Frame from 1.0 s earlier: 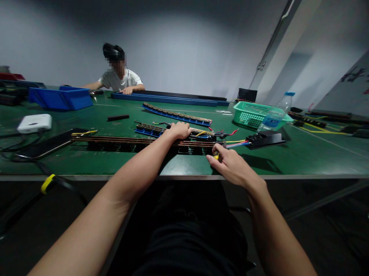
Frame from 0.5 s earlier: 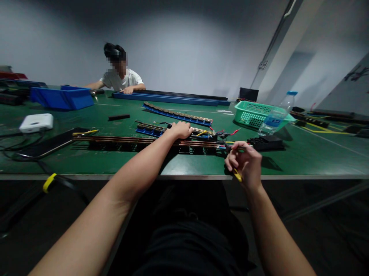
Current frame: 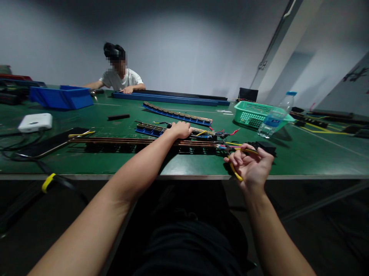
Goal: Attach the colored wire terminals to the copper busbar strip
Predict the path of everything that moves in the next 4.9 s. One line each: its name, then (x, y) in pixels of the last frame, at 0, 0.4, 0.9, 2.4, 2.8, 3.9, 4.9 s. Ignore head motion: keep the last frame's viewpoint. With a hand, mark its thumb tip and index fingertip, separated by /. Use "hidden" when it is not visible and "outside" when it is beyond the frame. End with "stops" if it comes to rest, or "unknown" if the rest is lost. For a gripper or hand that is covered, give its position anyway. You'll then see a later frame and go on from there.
yellow-handled pliers: (238, 162) (234, 161) (219, 169) (219, 145) (227, 142) (210, 142) (208, 143)
right hand: (258, 147)/(244, 148) (251, 148)/(239, 149) (207, 184)/(205, 162) (211, 147)/(218, 134) (219, 144)/(226, 131) (202, 146)/(204, 132) (200, 145)/(198, 135)

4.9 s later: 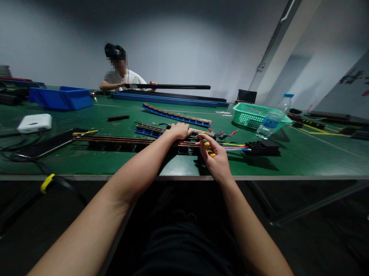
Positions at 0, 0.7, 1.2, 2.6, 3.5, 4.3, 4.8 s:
yellow-handled pliers: (206, 144) (197, 148) (215, 142) (235, 141) (226, 144) (244, 140) (246, 147)
right hand: (199, 146)/(197, 136) (195, 156)/(187, 148) (211, 140)/(212, 135) (228, 141)/(232, 131) (221, 145)/(218, 136) (243, 134)/(239, 133) (236, 147)/(244, 134)

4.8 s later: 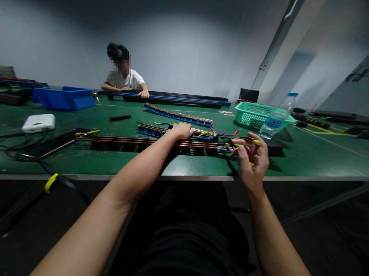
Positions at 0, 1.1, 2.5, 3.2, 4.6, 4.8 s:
yellow-handled pliers: (249, 147) (243, 163) (242, 170) (221, 136) (199, 150) (210, 140)
right hand: (239, 148)/(247, 134) (233, 166)/(236, 152) (222, 175)/(242, 156) (213, 139)/(218, 125) (197, 149)/(192, 145) (204, 143)/(205, 132)

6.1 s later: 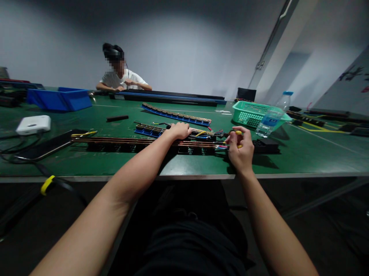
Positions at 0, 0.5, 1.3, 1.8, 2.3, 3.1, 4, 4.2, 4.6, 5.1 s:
yellow-handled pliers: (235, 137) (230, 148) (240, 165) (225, 164) (221, 165) (233, 161) (211, 139) (197, 153) (216, 147) (212, 138)
right hand: (231, 132)/(232, 129) (217, 151)/(227, 134) (227, 169)/(244, 147) (216, 166)/(216, 147) (210, 175)/(213, 157) (221, 160)/(228, 155) (204, 141)/(201, 130) (191, 155)/(185, 146) (211, 150)/(211, 134) (208, 137)/(208, 128)

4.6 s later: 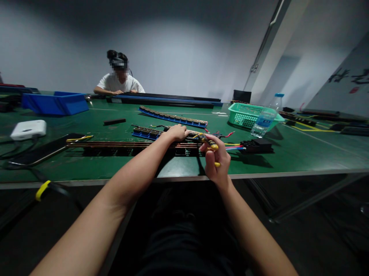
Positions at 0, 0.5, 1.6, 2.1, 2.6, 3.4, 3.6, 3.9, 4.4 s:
yellow-handled pliers: (212, 148) (208, 139) (231, 139) (244, 136) (222, 140) (241, 138) (239, 140) (239, 165) (231, 164)
right hand: (206, 151)/(206, 135) (204, 139)/(204, 130) (231, 138)/(233, 126) (245, 135)/(246, 126) (216, 139)/(217, 132) (244, 133)/(241, 130) (228, 142)/(244, 127) (229, 171)/(246, 156) (220, 167)/(229, 155)

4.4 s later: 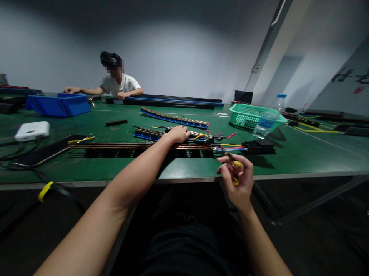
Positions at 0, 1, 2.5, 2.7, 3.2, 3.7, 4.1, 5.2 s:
yellow-handled pliers: (233, 165) (233, 163) (231, 159) (223, 140) (213, 141) (212, 142) (191, 154) (211, 139)
right hand: (222, 168)/(231, 156) (232, 150)/(232, 158) (225, 158)/(226, 142) (218, 137)/(220, 123) (206, 141)/(209, 128) (206, 142)/(207, 131) (186, 157)/(180, 151) (212, 138)/(209, 128)

